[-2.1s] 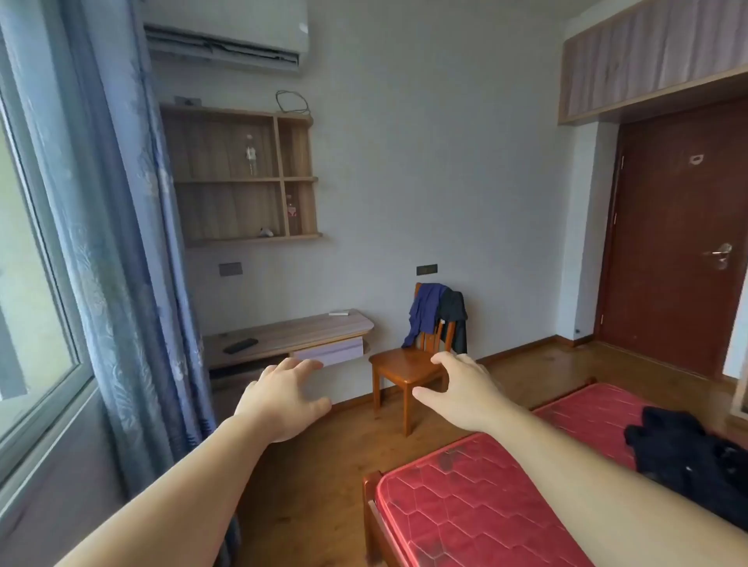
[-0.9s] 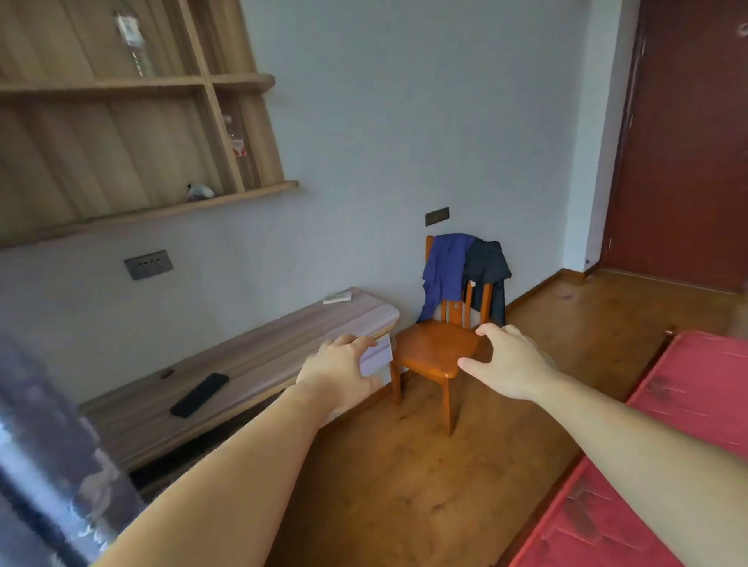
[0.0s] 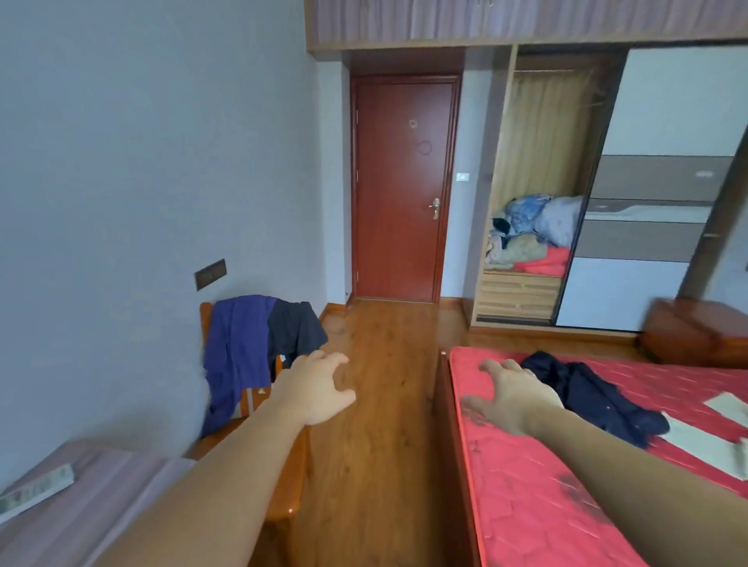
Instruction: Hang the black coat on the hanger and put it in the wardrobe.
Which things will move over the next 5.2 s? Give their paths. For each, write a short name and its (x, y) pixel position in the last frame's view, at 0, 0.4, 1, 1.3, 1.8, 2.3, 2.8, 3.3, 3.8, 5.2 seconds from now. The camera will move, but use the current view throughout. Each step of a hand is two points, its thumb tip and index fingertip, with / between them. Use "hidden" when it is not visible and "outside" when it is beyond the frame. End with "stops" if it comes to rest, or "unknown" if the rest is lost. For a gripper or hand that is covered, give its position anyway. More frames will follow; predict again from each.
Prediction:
black coat: (596, 397) (596, 397) (596, 397) (596, 397) (596, 397) (596, 397) (596, 397) (596, 397) (596, 397) (537, 321)
left hand: (353, 385)/(348, 352) (379, 333)/(379, 313) (413, 270)/(413, 260) (413, 253)/(415, 246) (440, 239)/(446, 234) (470, 230)/(477, 226) (519, 249)/(530, 249) (541, 285)/(553, 290) (579, 325)/(590, 334) (563, 287)/(571, 294)
right hand: (460, 391)/(480, 360) (446, 342)/(464, 329) (442, 273)/(455, 267) (438, 254)/(451, 251) (457, 241)/(469, 240) (480, 231)/(491, 233) (514, 257)/(525, 263) (525, 295)/(529, 305) (571, 334)/(568, 343) (553, 249)/(558, 247)

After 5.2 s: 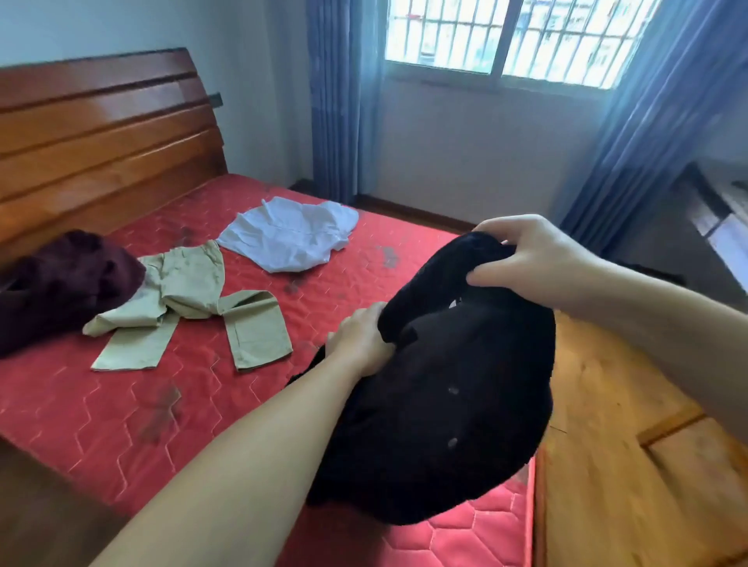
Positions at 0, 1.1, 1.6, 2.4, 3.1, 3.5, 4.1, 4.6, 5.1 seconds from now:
black coat: (438, 392) (228, 495) outside hidden hidden hidden hidden hidden hidden
right hand: (474, 279)/(455, 267) (492, 318)/(481, 307) outside unknown

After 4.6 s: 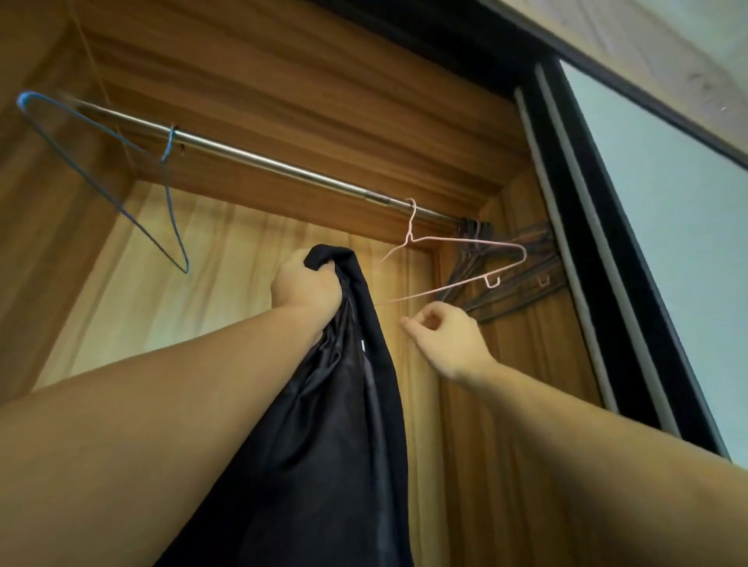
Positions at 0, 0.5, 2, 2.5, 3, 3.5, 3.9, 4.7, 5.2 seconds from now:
black coat: (321, 450) (377, 417) outside hidden hidden hidden hidden hidden hidden
pink wire hanger: (432, 267) (424, 267) (421, 507) hidden hidden hidden hidden hidden hidden
left hand: (323, 259)/(327, 256) (375, 275)/(383, 271) (273, 306)/(295, 313) unknown
right hand: (397, 317)/(412, 327) (472, 288)/(479, 228) (362, 400)/(377, 431) unknown

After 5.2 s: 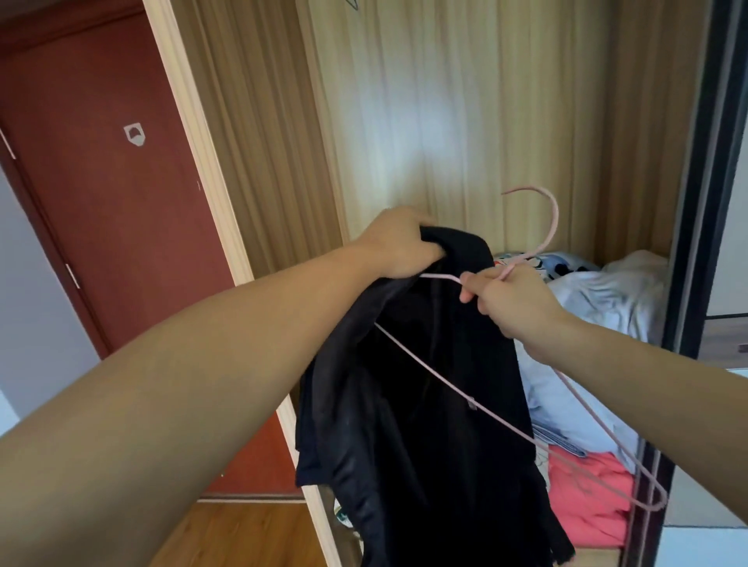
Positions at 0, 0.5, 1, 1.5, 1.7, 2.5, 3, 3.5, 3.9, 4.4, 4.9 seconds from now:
black coat: (427, 415) (415, 433) (385, 430) (344, 425) (348, 435) (399, 440) (355, 415) (349, 443) (349, 437) (385, 448) (382, 437)
pink wire hanger: (485, 339) (508, 345) (470, 273) (362, 248) (334, 278) (368, 276) (323, 260) (360, 304) (345, 284) (385, 293) (360, 288)
left hand: (435, 247)/(436, 255) (460, 280)/(467, 282) (434, 220)/(422, 228) (323, 185)/(300, 225) (284, 218)/(264, 258) (329, 216)/(297, 265) (273, 204)/(262, 262) (315, 233)/(258, 282) (302, 202)/(254, 255) (345, 208)/(307, 258) (303, 224)/(290, 266)
right hand: (464, 273)/(464, 298) (489, 284)/(497, 308) (457, 415)/(472, 376) (471, 348)/(468, 361) (478, 300)/(487, 307) (529, 233)/(522, 231) (518, 169)/(535, 160) (458, 183)/(476, 184) (491, 176)/(526, 175) (420, 196)/(415, 198) (358, 281)/(383, 209)

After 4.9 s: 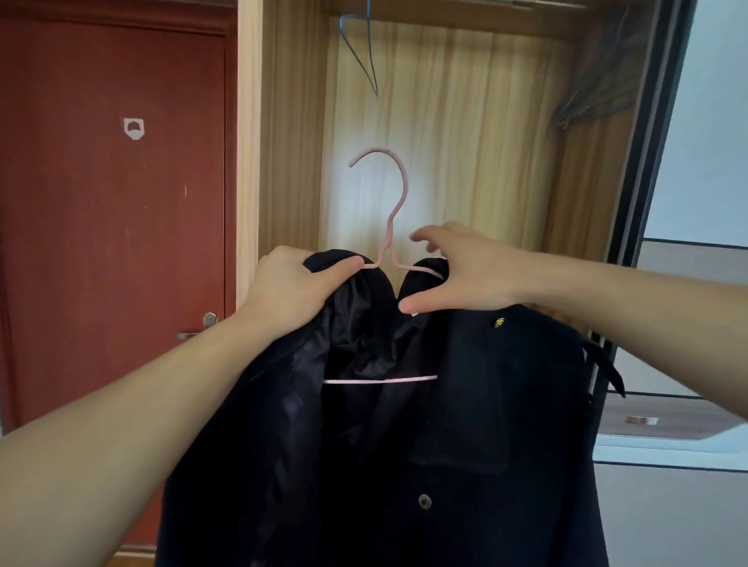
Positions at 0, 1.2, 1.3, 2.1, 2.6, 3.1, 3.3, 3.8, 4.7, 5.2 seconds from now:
black coat: (386, 438) (446, 454) (453, 451) (479, 385) (532, 371) (622, 292) (622, 266) (531, 181) (477, 136) (477, 126)
pink wire hanger: (386, 313) (445, 333) (444, 327) (472, 245) (496, 236) (579, 148) (574, 121) (516, 81) (459, 57) (475, 48)
left hand: (358, 255)/(326, 285) (340, 286)/(336, 294) (354, 291)/(352, 274) (452, 222)/(483, 248) (528, 206)/(552, 245) (575, 156)/(571, 172) (557, 170)/(560, 182) (544, 156)/(532, 147) (473, 109)/(458, 127) (483, 96)/(470, 111)
right hand: (398, 306)/(413, 258) (428, 277)/(419, 278) (434, 269)/(431, 268) (467, 220)/(455, 222) (520, 263)/(530, 242) (623, 179)/(613, 201) (648, 121)/(632, 150) (545, 72)/(541, 88) (477, 47)/(477, 53) (495, 36)/(497, 39)

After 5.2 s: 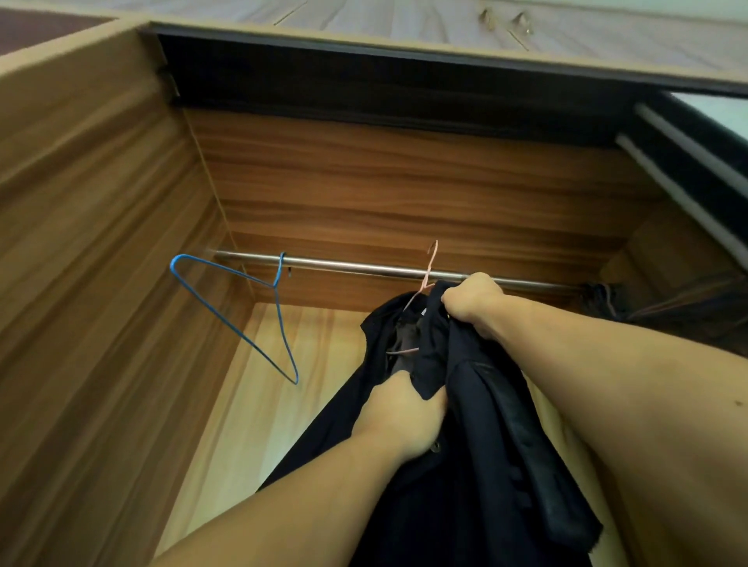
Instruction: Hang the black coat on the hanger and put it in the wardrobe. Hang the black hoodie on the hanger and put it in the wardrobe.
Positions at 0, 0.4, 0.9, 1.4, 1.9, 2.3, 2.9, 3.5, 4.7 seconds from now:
black coat: (450, 450) (488, 481) (515, 520) outside outside hidden hidden hidden hidden
pink wire hanger: (421, 313) (440, 339) (449, 355) (455, 348) (455, 348) (455, 348) (455, 348) hidden hidden
left hand: (450, 378)/(430, 406) (483, 410)/(472, 444) (507, 440)/(485, 466) (483, 481)/(479, 494) (517, 491)/(486, 445) outside/(500, 471) unknown
right hand: (448, 296)/(453, 302) (474, 324)/(483, 329) (492, 340)/(503, 338) (517, 350)/(539, 331) (558, 352)/(576, 299) outside/(671, 406) unknown

